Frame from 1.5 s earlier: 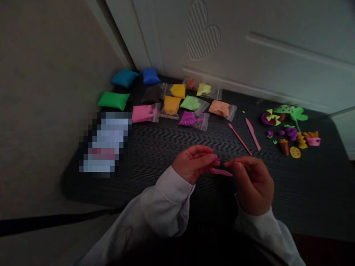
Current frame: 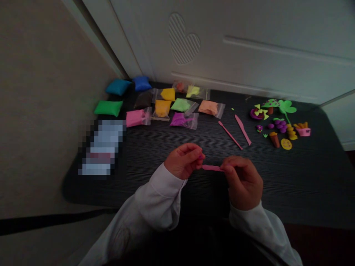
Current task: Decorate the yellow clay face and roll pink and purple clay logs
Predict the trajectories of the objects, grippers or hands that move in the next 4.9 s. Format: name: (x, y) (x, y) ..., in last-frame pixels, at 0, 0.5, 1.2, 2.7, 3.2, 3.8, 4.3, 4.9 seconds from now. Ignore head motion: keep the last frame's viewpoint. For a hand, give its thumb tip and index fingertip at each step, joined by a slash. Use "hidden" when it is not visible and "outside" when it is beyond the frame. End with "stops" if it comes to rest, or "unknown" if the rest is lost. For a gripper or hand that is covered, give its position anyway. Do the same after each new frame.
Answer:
small purple clay lump: (202, 157) (202, 152) (210, 160) (200, 158) (200, 154) (204, 151) (213, 142) (212, 140)
thin purple clay piece: hidden hidden hidden hidden hidden (237, 173) (247, 178) (247, 176)
left hand: (204, 153)/(200, 151) (201, 151)/(197, 144) (210, 160)/(205, 151) (201, 156)/(207, 158) (197, 151)/(205, 154) (206, 153)/(202, 148) (215, 143)/(215, 141) (198, 131)/(197, 120)
right hand: (225, 167)/(226, 167) (220, 163)/(221, 158) (212, 168)/(209, 159) unknown

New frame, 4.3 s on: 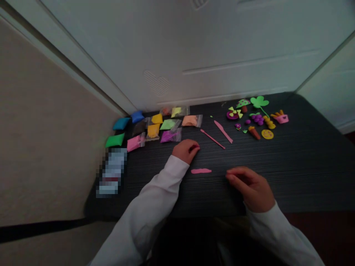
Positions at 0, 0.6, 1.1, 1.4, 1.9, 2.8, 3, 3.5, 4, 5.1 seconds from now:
thin purple clay piece: (227, 173) (227, 172) (228, 171) (228, 171) (230, 172) hidden hidden hidden (215, 184) (215, 184)
left hand: (199, 148)/(200, 147) (180, 142)/(179, 133) (188, 148)/(190, 146) (189, 148)/(190, 149) (135, 188)/(133, 198) (153, 193)/(153, 186) (175, 185)/(177, 179) (172, 166)/(174, 166) (174, 166)/(177, 167) (175, 167)/(179, 168)
right hand: (228, 178)/(228, 175) (227, 176)/(228, 173) (227, 174)/(228, 173) (228, 175)/(228, 172) (230, 174)/(231, 171) (216, 194)/(213, 188) (215, 204)/(208, 190) (214, 212)/(209, 192) (218, 210)/(215, 187) (218, 211)/(214, 185)

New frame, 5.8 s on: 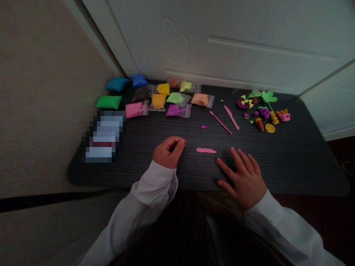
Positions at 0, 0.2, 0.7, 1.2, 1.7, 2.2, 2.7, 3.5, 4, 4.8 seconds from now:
thin purple clay piece: (217, 160) (217, 160) (217, 160) (217, 159) (216, 159) (212, 169) (214, 171) (235, 150) (240, 148) (242, 146)
right hand: (216, 186)/(215, 163) (215, 189)/(213, 165) (215, 188)/(213, 164) (216, 184)/(215, 162) (217, 183)/(215, 161) (224, 180)/(219, 160) (218, 173)/(216, 172) (235, 168)/(235, 151) (237, 167)/(239, 149) (237, 164)/(240, 145)

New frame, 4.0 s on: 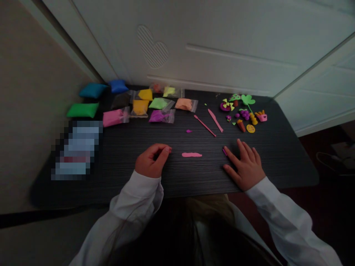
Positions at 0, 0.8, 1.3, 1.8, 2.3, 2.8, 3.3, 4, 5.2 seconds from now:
thin purple clay piece: (224, 151) (226, 148) (224, 147) (225, 146) (225, 146) (224, 145) (222, 146) (218, 147) (223, 139)
right hand: (223, 170)/(223, 151) (222, 166)/(224, 147) (223, 165)/(223, 147) (224, 163)/(224, 146) (224, 164)/(225, 146) (222, 165)/(224, 146) (226, 162)/(224, 144) (222, 161)/(220, 142) (224, 157)/(222, 141)

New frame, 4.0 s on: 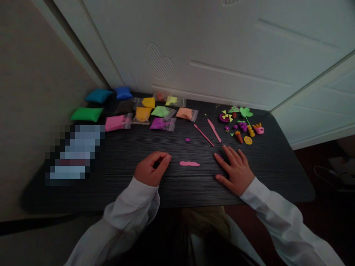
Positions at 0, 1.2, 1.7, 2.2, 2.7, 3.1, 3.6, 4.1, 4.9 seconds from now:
thin purple clay piece: (216, 157) (221, 149) (218, 151) (225, 151) (220, 150) stops
right hand: (219, 172)/(217, 153) (221, 168)/(220, 151) (221, 167)/(220, 150) (227, 160)/(228, 146) (221, 167)/(221, 150) (220, 168)/(219, 150) stops

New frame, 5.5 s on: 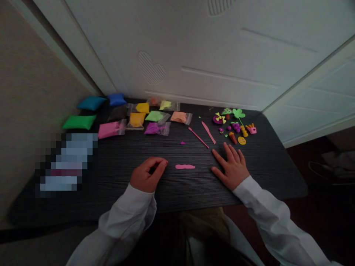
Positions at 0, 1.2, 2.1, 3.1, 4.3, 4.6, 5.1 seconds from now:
thin purple clay piece: (213, 151) (212, 152) (219, 150) (216, 155) (216, 161) (216, 159) (214, 158)
right hand: (215, 167)/(216, 150) (215, 169)/(213, 152) (219, 165)/(218, 150) (219, 160)/(221, 155) (219, 164)/(223, 164) (218, 161)/(219, 161) (215, 175)/(216, 158)

